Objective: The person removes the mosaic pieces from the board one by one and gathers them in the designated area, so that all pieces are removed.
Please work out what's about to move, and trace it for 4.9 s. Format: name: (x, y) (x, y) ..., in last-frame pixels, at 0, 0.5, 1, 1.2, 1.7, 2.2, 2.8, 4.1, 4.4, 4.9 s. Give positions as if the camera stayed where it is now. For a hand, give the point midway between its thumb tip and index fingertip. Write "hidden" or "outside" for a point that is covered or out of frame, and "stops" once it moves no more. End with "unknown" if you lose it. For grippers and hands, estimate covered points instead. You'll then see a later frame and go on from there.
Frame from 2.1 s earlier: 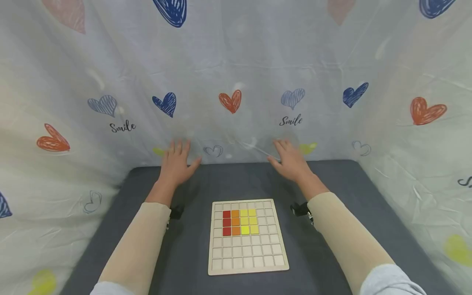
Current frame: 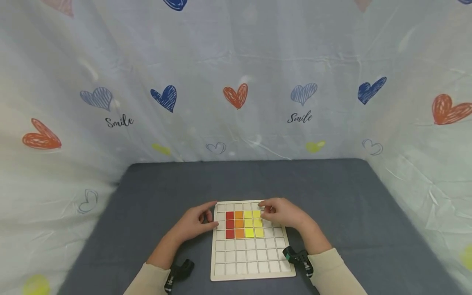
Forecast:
yellow square mosaic tile: (257, 214) (257, 214) (256, 215) (257, 215) (256, 214) (256, 214) (269, 204) (294, 205) stops
right hand: (257, 211) (259, 215) (257, 213) (258, 213) (258, 213) (257, 213) (269, 203) (295, 207) (295, 207) (293, 194)

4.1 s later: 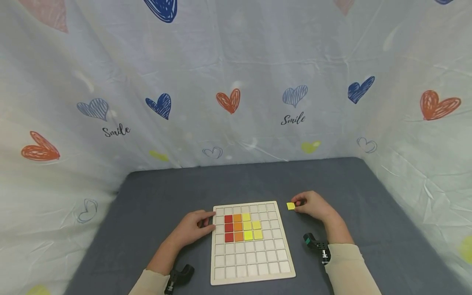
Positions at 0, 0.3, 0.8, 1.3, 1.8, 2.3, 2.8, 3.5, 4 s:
right hand: (292, 207) (292, 207) (290, 195) (274, 192) (250, 204) (244, 215) stops

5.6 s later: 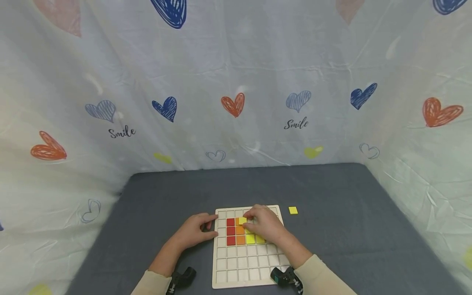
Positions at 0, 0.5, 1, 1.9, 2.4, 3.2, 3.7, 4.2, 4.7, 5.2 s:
yellow square mosaic tile: (243, 220) (254, 209) (280, 194) (308, 191) (307, 198) (303, 208) stops
right hand: (241, 222) (253, 210) (278, 196) (307, 192) (307, 199) (303, 209) (304, 205) (297, 196) (274, 197) (247, 209)

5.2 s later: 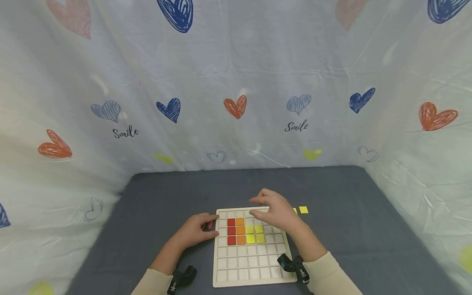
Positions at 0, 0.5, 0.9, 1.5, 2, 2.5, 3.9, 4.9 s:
orange square mosaic tile: (240, 222) (240, 222) (240, 221) (239, 221) (242, 214) (261, 201) (308, 188) (315, 207)
right hand: (248, 209) (240, 220) (239, 220) (238, 220) (242, 214) (262, 202) (309, 189) (317, 207)

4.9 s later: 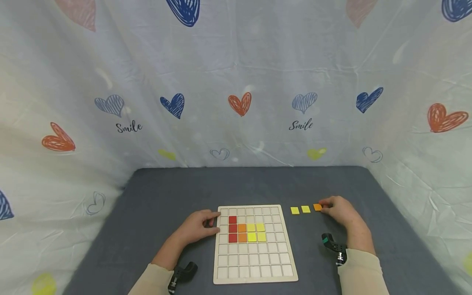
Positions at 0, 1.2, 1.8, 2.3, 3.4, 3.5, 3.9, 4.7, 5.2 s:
right hand: (319, 207) (303, 187) (275, 190) (255, 200) (234, 220) stops

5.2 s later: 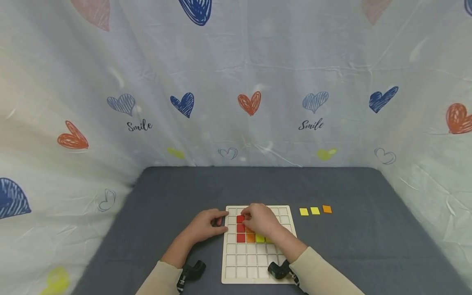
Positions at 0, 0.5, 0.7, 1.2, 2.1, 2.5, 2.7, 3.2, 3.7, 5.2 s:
red square mosaic tile: (240, 219) (244, 215) (250, 211) (271, 195) (312, 185) (325, 186) (331, 188) (339, 201) (340, 208) (343, 208)
right hand: (240, 219) (245, 216) (250, 211) (272, 197) (314, 186) (327, 187) (333, 189) (342, 202) (343, 208) (288, 196)

